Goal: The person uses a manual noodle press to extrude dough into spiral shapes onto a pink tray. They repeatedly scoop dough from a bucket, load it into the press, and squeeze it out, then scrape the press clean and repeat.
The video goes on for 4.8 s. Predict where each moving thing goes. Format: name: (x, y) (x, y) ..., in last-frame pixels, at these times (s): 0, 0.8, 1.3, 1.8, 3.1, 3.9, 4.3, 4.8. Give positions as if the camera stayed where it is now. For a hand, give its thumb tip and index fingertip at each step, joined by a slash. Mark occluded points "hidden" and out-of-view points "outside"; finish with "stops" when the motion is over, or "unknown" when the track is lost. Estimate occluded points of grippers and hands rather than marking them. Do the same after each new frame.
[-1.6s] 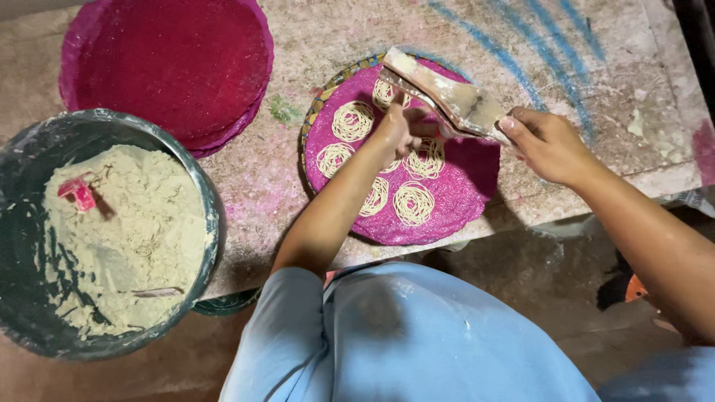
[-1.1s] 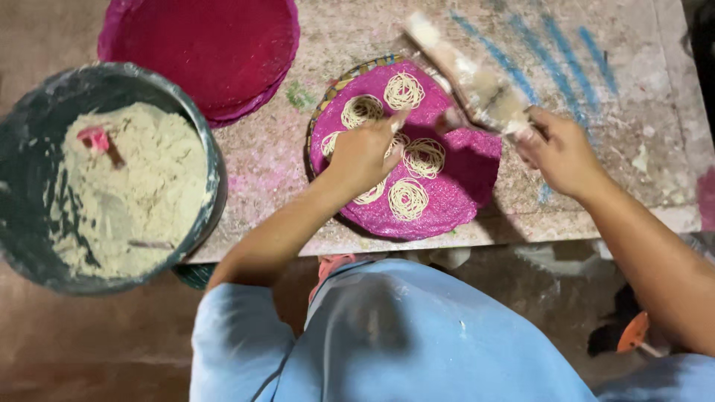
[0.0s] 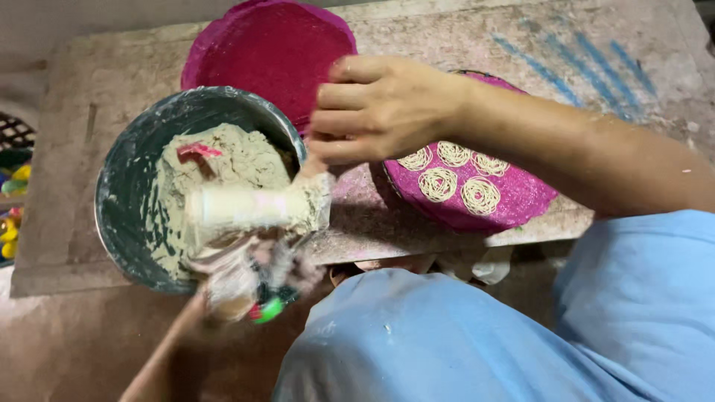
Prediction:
wooden noodle press: (246, 240) (222, 232) (225, 237) (182, 241) (118, 242) (160, 222) (105, 205) (76, 228)
flat wooden stick: (244, 246) (244, 246) (244, 246) (244, 246) (237, 232) (185, 209) (148, 193) (195, 228)
dough noodle spiral: (489, 163) (489, 164) (504, 158) (450, 83) hidden hidden hidden hidden
left hand: (288, 276)/(286, 242) (260, 251)/(244, 241) (262, 251)/(247, 245) (223, 255)/(208, 252) (156, 246)/(117, 245) (188, 230)/(151, 196) (142, 213)/(89, 195) (117, 239)/(90, 234)
right hand: (339, 149)/(336, 134) (507, 160)/(496, 150) (504, 156)/(504, 149) (481, 102)/(477, 78) (246, 230)/(247, 226) (198, 212)/(196, 211) (203, 198)/(190, 187) (229, 224)/(214, 223)

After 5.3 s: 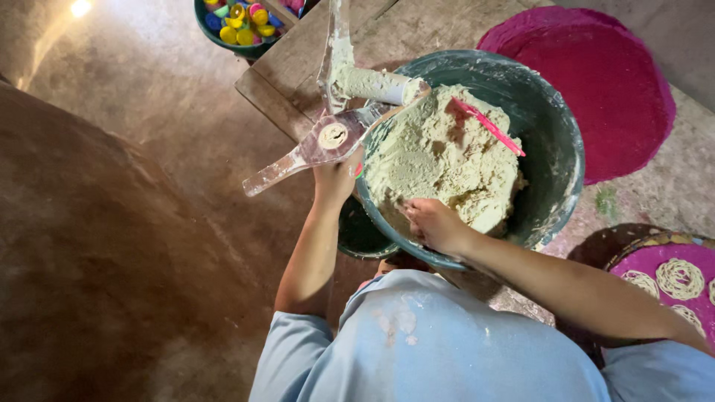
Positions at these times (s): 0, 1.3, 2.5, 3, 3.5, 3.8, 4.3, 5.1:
wooden noodle press: (341, 112) (434, 155) (438, 111) (452, 119) (429, 110) (441, 122) outside outside
flat wooden stick: (400, 208) (465, 161) (459, 176) (490, 176) (525, 178) (484, 191) stops
left hand: (358, 145)/(350, 131) (426, 176)/(441, 153) (434, 132)/(421, 67) (444, 135)/(446, 72) (418, 129)/(416, 103) (428, 162)/(438, 149) (624, 339)/(644, 309) (696, 346)/(693, 298)
right hand: (409, 213)/(409, 225) (521, 184)/(494, 160) (474, 208)/(469, 184) (504, 206)/(494, 184) (529, 198)/(516, 176) (544, 194)/(566, 138) outside outside

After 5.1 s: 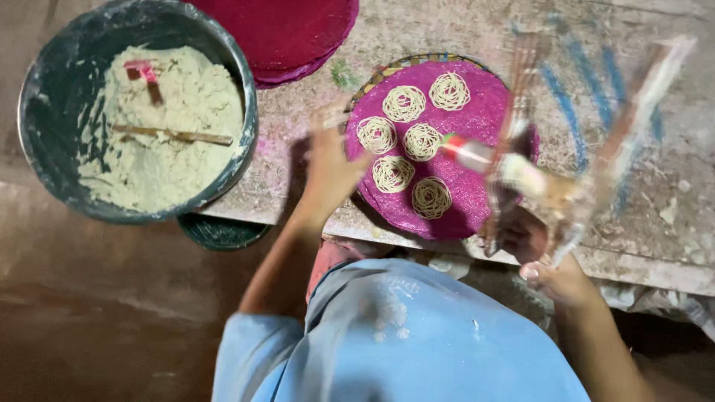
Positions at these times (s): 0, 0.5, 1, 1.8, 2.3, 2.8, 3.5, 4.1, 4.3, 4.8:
wooden noodle press: (536, 179) (574, 187) (516, 180) (483, 140) (478, 130) (480, 125) (517, 145) (515, 149) (529, 152) (535, 139)
left hand: (381, 154)/(359, 116) (349, 151)/(333, 157) (380, 87)/(368, 71) (420, 58)/(442, 41) (415, 42)/(432, 42) (422, 37)/(447, 32) (412, 141)/(426, 117) (467, 51)/(479, 62) (476, 57)/(486, 69) (478, 47)/(490, 57)
right hand: (526, 275)/(507, 206) (544, 276)/(525, 217) (527, 249)/(511, 223) (536, 179)/(514, 206) (520, 163)/(517, 202) (522, 152)/(519, 190) (564, 182)/(524, 208) (550, 183)/(536, 217) (563, 182)/(552, 225) (570, 171)/(560, 207)

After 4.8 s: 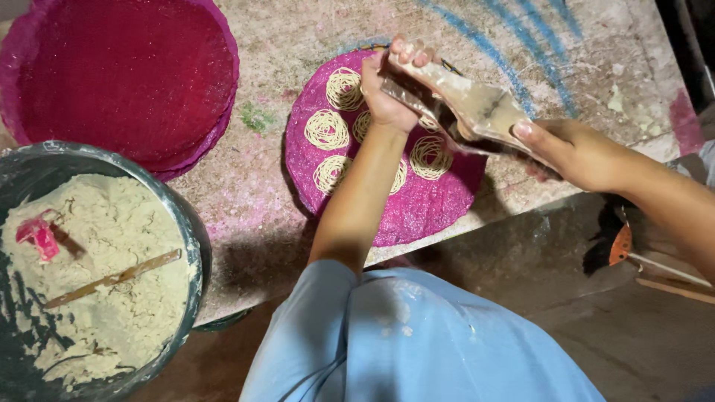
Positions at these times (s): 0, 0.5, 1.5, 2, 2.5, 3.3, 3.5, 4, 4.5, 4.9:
wooden noodle press: (475, 114) (478, 98) (464, 185) (465, 177) (465, 159) (377, 218) (383, 203) (380, 195) (383, 183) (451, 117)
left hand: (377, 48)/(394, 53) (410, 103)/(419, 105) (362, 116)/(386, 132) (362, 111)/(388, 122) (403, 157)/(411, 155) (253, 163)/(289, 178) (260, 160)/(298, 173) (265, 151)/(294, 162) (324, 168)/(350, 169) (333, 218)/(312, 189)
right hand: (522, 131)/(525, 162) (521, 123)/(515, 146) (507, 191)/(512, 214) (511, 183)/(519, 203) (513, 178)/(515, 193) (427, 202)/(433, 212) (437, 188)/(447, 191) (436, 179)/(449, 179) (430, 181)/(437, 182) (494, 152)/(485, 146)

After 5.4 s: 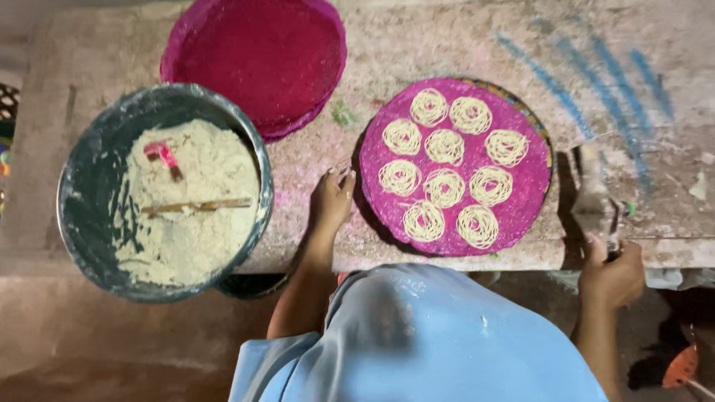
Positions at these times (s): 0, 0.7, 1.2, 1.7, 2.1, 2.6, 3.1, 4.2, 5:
magenta round mesh mat: (454, 168) (442, 169) (552, 87) (670, 36) (649, 53) stops
woven bamboo tray: (461, 163) (467, 166) (593, 106) (703, 90) outside (459, 141) (442, 154) (436, 150) (436, 150)
dark red round mesh mat: (257, 61) (257, 61) (257, 61) (257, 61) (257, 61) (257, 61) (257, 61) (326, 51) (423, 142)
left hand: (350, 175)/(346, 163) (359, 146)/(356, 145) (350, 116)/(351, 105) (330, 149)/(318, 140) (365, 161)/(356, 153) (400, 177)/(401, 165) (322, 106)/(315, 91) (379, 67)/(375, 59) (514, 212)/(496, 185)
right hand: (591, 236)/(616, 247) (532, 200)/(524, 193) (607, 167)/(627, 151) (713, 98)/outside outside (523, 215)/(536, 189) (505, 206)/(505, 187) (652, 241)/(670, 243) (583, 254)/(623, 236)

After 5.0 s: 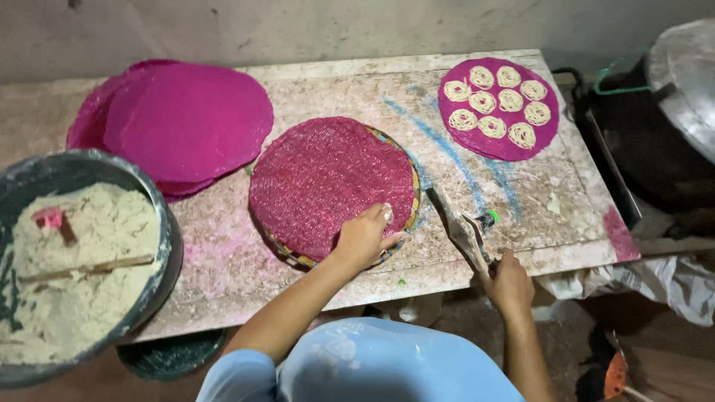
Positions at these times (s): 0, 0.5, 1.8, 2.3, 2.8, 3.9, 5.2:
wooden noodle press: (464, 232) (344, 200) outside outside outside outside outside
pink plastic spatula: (48, 218) (48, 218) (48, 218) outside (50, 270) outside (43, 277)
left hand: (401, 237)/(384, 216) (233, 276)/(224, 233) outside outside outside outside outside
right hand: (473, 270)/(499, 249) (387, 260)/(387, 248) (3, 206)/(4, 178) (12, 179)/(24, 174) (62, 273)/(59, 275) (13, 258)/(23, 258) (84, 256)/(70, 269)

